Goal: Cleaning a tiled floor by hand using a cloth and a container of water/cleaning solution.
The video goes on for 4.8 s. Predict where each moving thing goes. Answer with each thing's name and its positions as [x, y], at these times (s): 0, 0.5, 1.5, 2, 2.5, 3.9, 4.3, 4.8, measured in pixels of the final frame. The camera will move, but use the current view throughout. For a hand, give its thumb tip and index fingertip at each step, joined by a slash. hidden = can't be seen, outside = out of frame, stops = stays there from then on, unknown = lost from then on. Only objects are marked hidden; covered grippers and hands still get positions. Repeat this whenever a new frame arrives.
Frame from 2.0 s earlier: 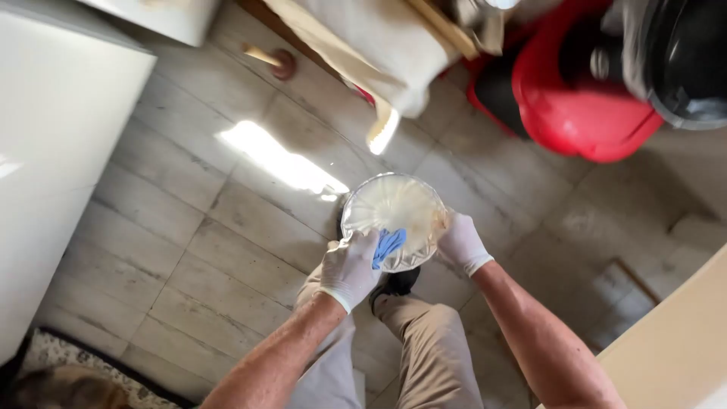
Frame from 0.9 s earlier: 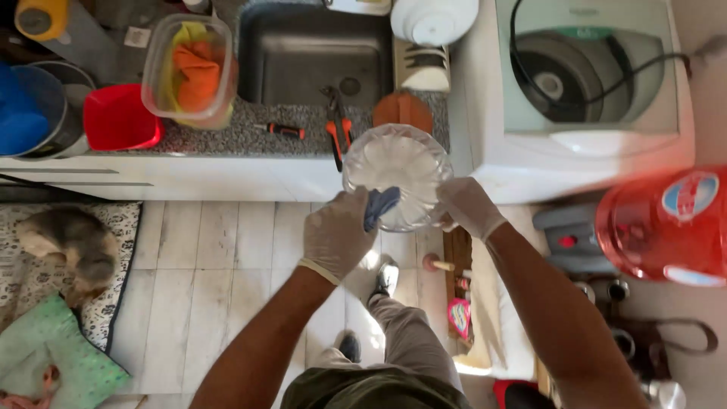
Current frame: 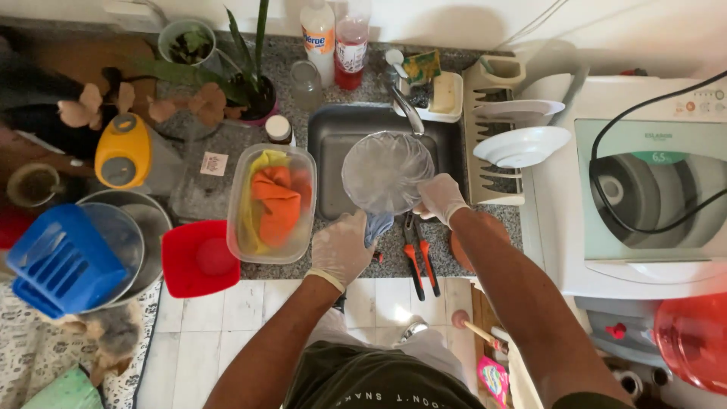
clear fluted bowl: [387, 173] [382, 167] [376, 159] [387, 151] [395, 171] [441, 253] stops
blue cloth: [378, 225] [376, 228] [363, 233] [362, 234] [347, 217] [384, 235] [384, 225] [434, 263]
left hand: [376, 244]/[360, 230] [371, 242]/[359, 224] [354, 246]/[347, 225] [355, 251]/[346, 224] [346, 234]/[333, 199] [378, 253]/[374, 213] [390, 236]/[375, 214] [417, 257]/[426, 244]
right hand: [420, 187]/[419, 194] [407, 179]/[415, 183] [414, 172]/[423, 153] [427, 169]/[434, 152] [427, 199]/[421, 196] [451, 286]/[444, 287] [483, 292]/[480, 297] [446, 290]/[449, 268]

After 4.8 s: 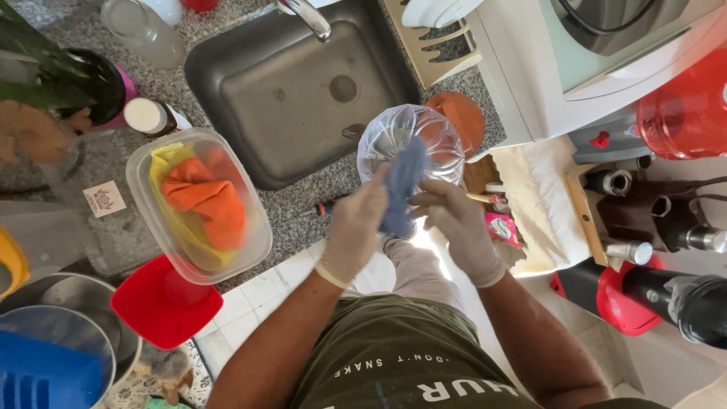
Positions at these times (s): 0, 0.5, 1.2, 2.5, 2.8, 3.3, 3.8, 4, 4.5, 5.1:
blue cloth: [403, 187] [462, 240] [522, 349] [459, 375] [496, 399] [561, 328] [528, 275] [515, 269] [516, 269] [517, 261]
left hand: [382, 196]/[386, 171] [419, 236]/[419, 246] [567, 361]/[548, 373] [420, 360]/[426, 367] [471, 359]/[476, 367] [546, 304]/[538, 300] [500, 274]/[498, 275] [467, 272]/[465, 273] [459, 270]/[456, 271] [459, 274]/[451, 272]
right hand: [429, 210]/[422, 181] [503, 246]/[494, 249] [550, 376]/[548, 370] outside/[467, 406] outside/[513, 406] [568, 353]/[570, 350] [521, 304]/[524, 300] [502, 294]/[508, 289] [512, 251]/[526, 242] [514, 231]/[523, 227]

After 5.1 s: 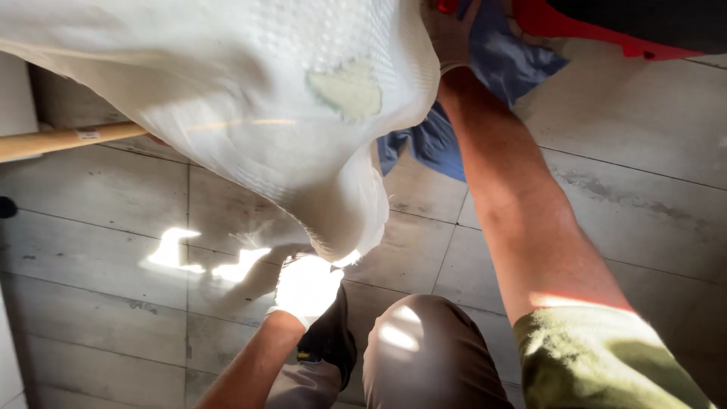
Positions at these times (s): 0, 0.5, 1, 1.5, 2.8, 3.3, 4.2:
blue cloth: [483, 85] [480, 80] [478, 131] [589, 154] [499, 163] [531, 193] [533, 208]
left hand: [337, 271]/[326, 278] [324, 279]/[329, 276] [342, 281]/[344, 266] [369, 263]/[357, 238] [447, 256]/[459, 231] [440, 297]/[462, 269] [415, 275]/[408, 273]
right hand: [407, 27]/outside [388, 86]/[385, 31] [447, 184]/[423, 123] [558, 149]/[625, 113] [555, 176]/[552, 168] [637, 217]/[627, 216] [430, 229]/[433, 228]

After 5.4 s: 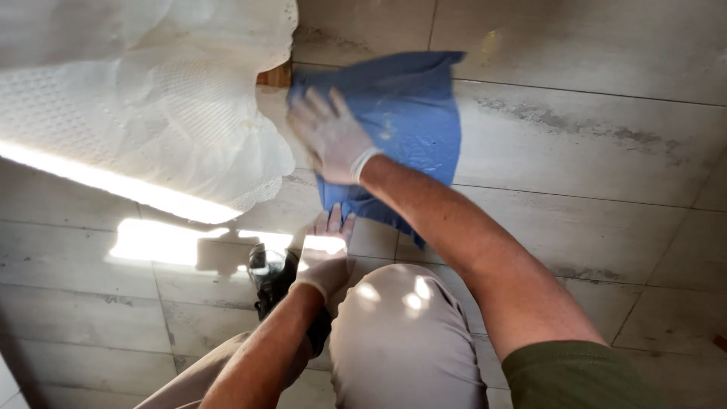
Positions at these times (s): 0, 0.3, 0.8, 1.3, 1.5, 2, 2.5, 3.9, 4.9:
blue cloth: [386, 131] [393, 151] [480, 148] [644, 195] [652, 229] [602, 325] [541, 293] [534, 168] [426, 97]
left hand: [346, 254]/[352, 215] [369, 259]/[377, 242] [396, 263]/[409, 243] [371, 250]/[380, 214] [362, 255]/[365, 222] [368, 255]/[363, 228] [376, 250]/[373, 225] [397, 230]/[434, 218] [359, 220]/[373, 188]
right hand: [305, 155]/[284, 114] [351, 211]/[326, 172] [507, 176]/[509, 110] [640, 251]/[681, 225] [629, 290]/[668, 278] [530, 341]/[556, 352] [474, 268]/[488, 262] [484, 131]/[489, 90] [358, 97]/[322, 65]

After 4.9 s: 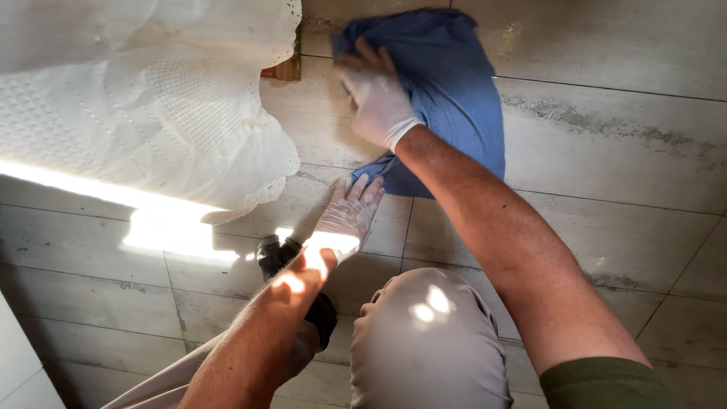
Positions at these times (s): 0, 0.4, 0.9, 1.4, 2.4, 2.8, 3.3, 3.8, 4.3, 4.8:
blue cloth: [437, 100] [425, 134] [420, 129] [425, 145] [422, 178] [394, 180] [438, 267] hidden hidden hidden
left hand: [366, 222]/[381, 190] [352, 221]/[364, 190] [366, 184]/[387, 145] [382, 163]/[414, 113] [396, 191]/[397, 191] [375, 199]/[377, 200] [363, 300]/[378, 314] unknown
right hand: [367, 99]/[330, 67] [358, 178]/[353, 172] [405, 175]/[429, 108] [432, 197]/[464, 155] [400, 219]/[435, 173] [402, 199]/[401, 176] [440, 278]/[423, 236] unknown

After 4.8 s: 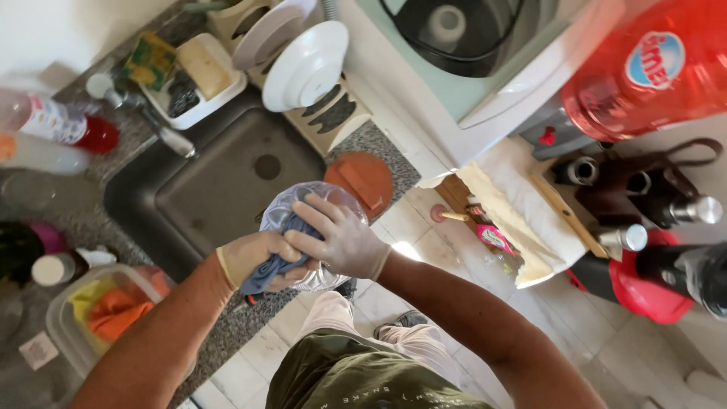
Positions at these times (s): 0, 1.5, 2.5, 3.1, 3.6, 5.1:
blue cloth: [284, 250] [318, 234] [260, 275] hidden hidden [310, 237]
left hand: [302, 257]/[299, 255] [310, 219]/[314, 223] [268, 260]/[282, 268] [300, 240]/[296, 227] [304, 214]/[299, 220] [308, 216]/[307, 217]
right hand: [308, 273]/[286, 235] [304, 265]/[309, 261] [289, 253]/[282, 243] [308, 236]/[309, 236] [313, 264]/[308, 274] [303, 254]/[312, 249]

